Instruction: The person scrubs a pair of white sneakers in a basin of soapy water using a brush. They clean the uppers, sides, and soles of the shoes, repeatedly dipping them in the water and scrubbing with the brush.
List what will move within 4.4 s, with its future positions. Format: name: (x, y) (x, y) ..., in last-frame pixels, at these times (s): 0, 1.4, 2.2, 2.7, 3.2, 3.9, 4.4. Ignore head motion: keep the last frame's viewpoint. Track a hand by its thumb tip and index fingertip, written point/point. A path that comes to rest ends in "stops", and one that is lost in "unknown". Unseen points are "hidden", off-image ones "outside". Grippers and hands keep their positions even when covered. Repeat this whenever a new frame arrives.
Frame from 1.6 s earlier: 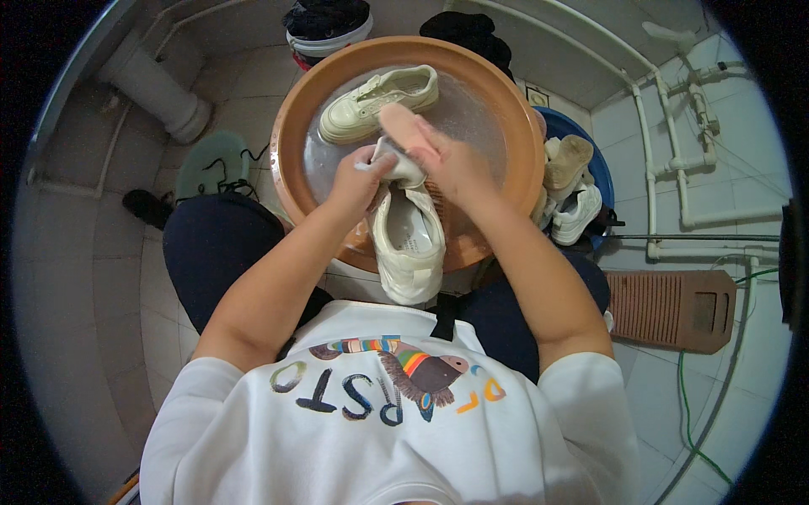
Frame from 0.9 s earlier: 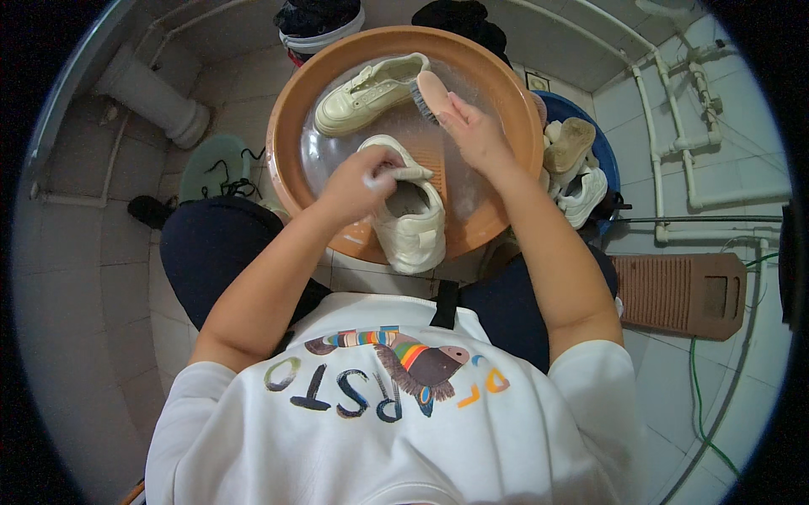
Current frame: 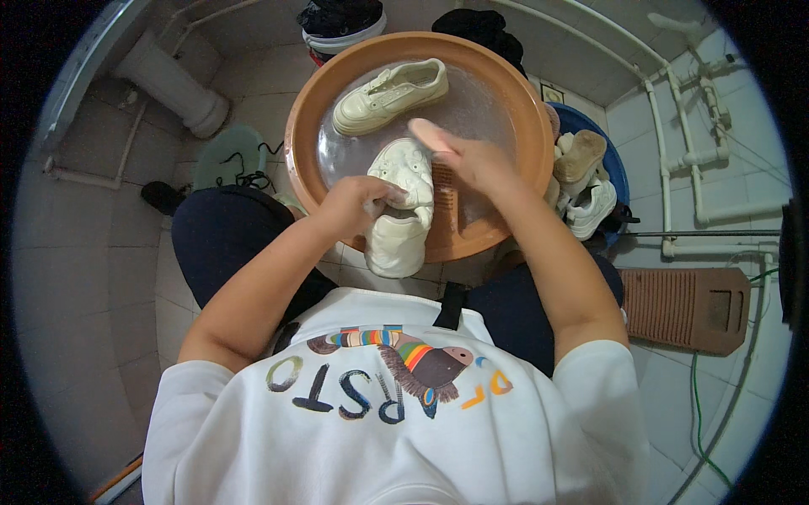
white sneaker: (401, 208) (394, 213) (395, 211) (387, 205) (394, 196) stops
pink scrub brush: (437, 140) (383, 169) (422, 141) (404, 171) (458, 147) (452, 139) (424, 158)
left hand: (382, 204)/(398, 198) (382, 211)/(396, 203) (382, 207)/(398, 201) (381, 231)/(379, 202) (369, 216)/(385, 188) (369, 213)/(382, 196) (367, 213)/(383, 195)
right hand: (436, 156)/(438, 138) (394, 180)/(395, 163) (424, 156)/(427, 143) (417, 176)/(414, 169) (454, 160)/(459, 146) (442, 146)/(457, 145) (428, 166)/(437, 158)

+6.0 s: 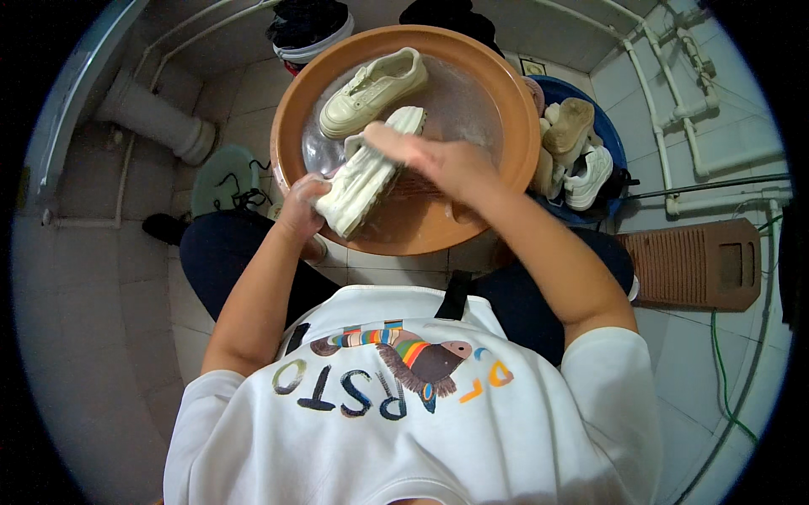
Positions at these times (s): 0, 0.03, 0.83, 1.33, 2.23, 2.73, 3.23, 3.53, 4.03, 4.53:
white sneaker: (368, 173) (369, 173) (379, 174) (381, 174) (378, 176) (380, 172) (382, 176) (394, 170) (442, 141) (414, 118)
pink scrub brush: (399, 145) (411, 133) (486, 115) (474, 121) (424, 166) (461, 139) (454, 114) (471, 146) (504, 86) (466, 101)
left hand: (326, 188)/(335, 181) (327, 188)/(336, 181) (334, 183)/(346, 174) (335, 182)/(346, 178) (338, 184)/(343, 178) (337, 186)/(343, 182) (333, 194)/(334, 194) (329, 172)/(333, 173) (456, 171)/(435, 123) (421, 143)/(408, 127)
right hand: (412, 164)/(410, 142) (421, 152)/(422, 131) (520, 83)/(467, 100) (500, 79)/(448, 98) (406, 166)/(384, 142) (427, 144)/(414, 116) (446, 116)/(454, 94) (461, 90)/(451, 106) (484, 68)/(477, 77) (434, 108)/(438, 62)

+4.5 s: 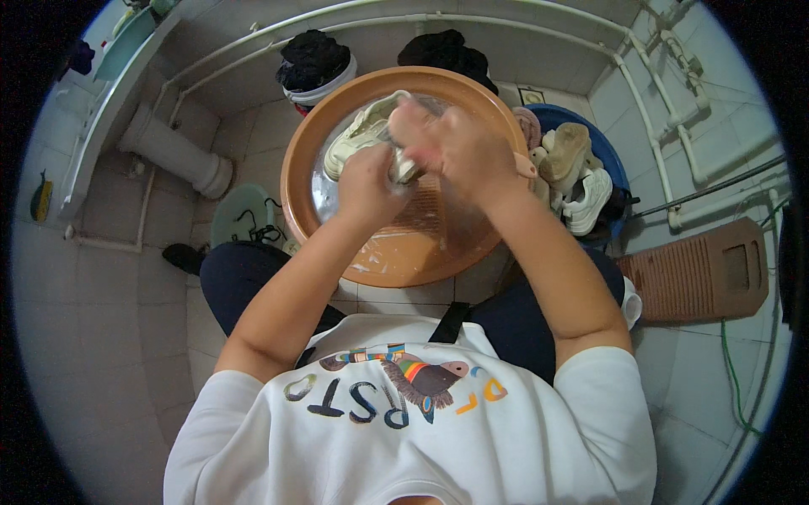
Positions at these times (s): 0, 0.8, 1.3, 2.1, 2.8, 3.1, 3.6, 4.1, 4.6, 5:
white sneaker: (399, 158) (391, 142) (369, 186) (373, 202) (375, 204) (381, 206) (379, 201) (382, 198) (369, 201) (375, 197)
pink scrub brush: (442, 139) (436, 126) (413, 182) (431, 175) (428, 177) (407, 200) (429, 170) (438, 166) (393, 196) (394, 206)
left hand: (408, 182)/(394, 167) (393, 178)/(371, 141) (383, 217)/(353, 182) (362, 256)/(352, 224) (351, 258)/(348, 231) (349, 260)/(350, 234) (353, 254)/(347, 230) (354, 254)/(349, 226) stops
right hand: (412, 149)/(415, 103) (420, 134)/(423, 100) (383, 195)/(374, 162) (401, 181)/(399, 163) (402, 182)/(405, 164) (387, 195)/(389, 175) (413, 171)/(408, 153) (413, 174)/(418, 151) (396, 201)/(388, 172) (378, 204)/(381, 191)

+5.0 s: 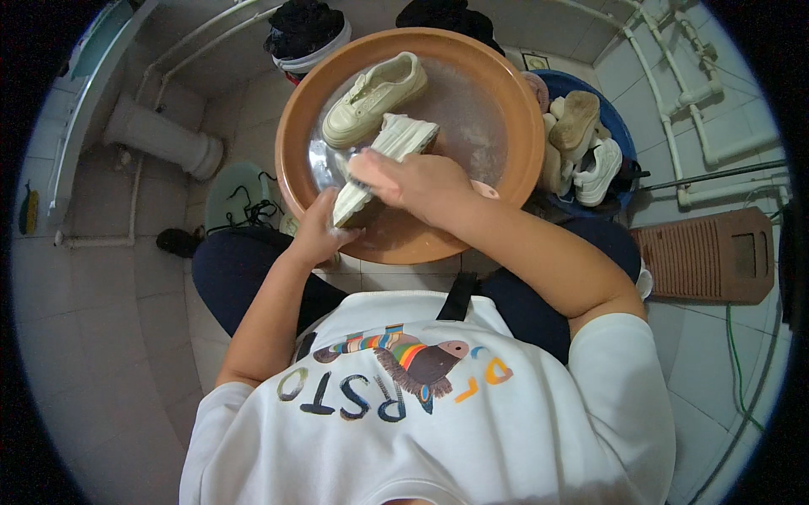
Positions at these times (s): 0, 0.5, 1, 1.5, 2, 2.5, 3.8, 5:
white sneaker: (382, 167) (390, 179) (400, 186) (412, 136) (432, 95) (433, 109) (410, 121) (413, 124)
pink scrub brush: (404, 177) (422, 165) (441, 142) (493, 116) (519, 105) (496, 126) (490, 152) (487, 105)
left hand: (359, 230)/(351, 196) (358, 238)/(357, 206) (358, 243)/(366, 211) (396, 147)/(381, 138) (434, 115)/(418, 83) (408, 101)/(400, 96) (397, 145)/(379, 120) (396, 157)/(387, 126)
right hand: (387, 175)/(389, 160) (406, 164)/(404, 138) (419, 153)/(420, 126) (471, 84)/(472, 90) (499, 70)/(493, 81) (479, 99)/(491, 94) (474, 147)/(477, 140) (479, 108)/(492, 101)

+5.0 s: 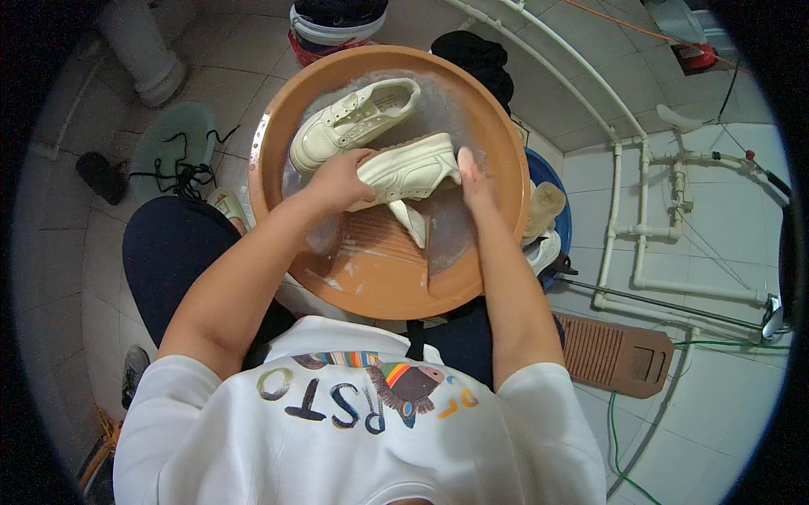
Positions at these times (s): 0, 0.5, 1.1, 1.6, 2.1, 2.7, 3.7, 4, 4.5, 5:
pink scrub brush: (469, 169) (417, 160) (458, 164) (471, 174) (403, 170) (422, 154) (453, 160) (414, 154) (462, 218) (414, 164)
left hand: (374, 198)/(375, 157) (379, 205)/(373, 158) (371, 202)/(383, 159) (373, 205)/(368, 161) (373, 212)/(369, 163) (366, 199)/(360, 157) (356, 196)/(360, 155) (365, 181)/(354, 151) (365, 167)/(364, 170) (363, 175)/(371, 182)
right hand: (462, 170)/(474, 166) (419, 170)/(427, 151) (446, 174)/(453, 157) (463, 182)/(473, 171) (403, 182)/(411, 159) (422, 167)/(430, 151) (438, 164)/(440, 157) (417, 166)/(421, 153) (449, 186)/(457, 181) (419, 179)/(425, 161)

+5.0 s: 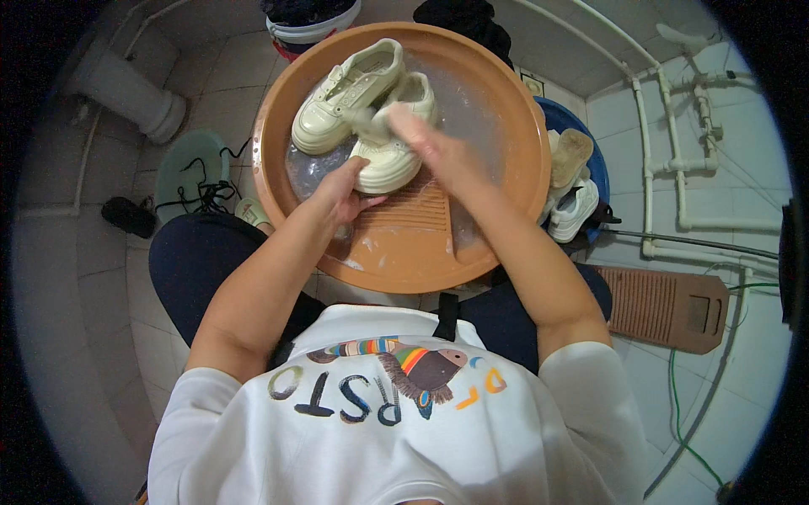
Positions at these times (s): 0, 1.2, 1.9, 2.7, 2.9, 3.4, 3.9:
white sneaker: (394, 139) (399, 148) (407, 148) (410, 144) (412, 144) (393, 149) (395, 146)
pink scrub brush: (415, 133) (410, 135) (483, 118) (432, 127) (476, 123) (481, 136) (474, 126)
left hand: (364, 155)/(376, 161) (382, 197)/(372, 145) (378, 194)/(366, 157) (378, 191)/(372, 149) (373, 196)/(373, 150) (351, 201)/(354, 150) (357, 200)/(356, 152)
right hand: (423, 146)/(426, 127) (416, 147)/(421, 136) (478, 113)/(485, 114) (433, 130)/(440, 120) (475, 119)/(483, 115) (468, 125)/(472, 124) (466, 130)/(481, 113)

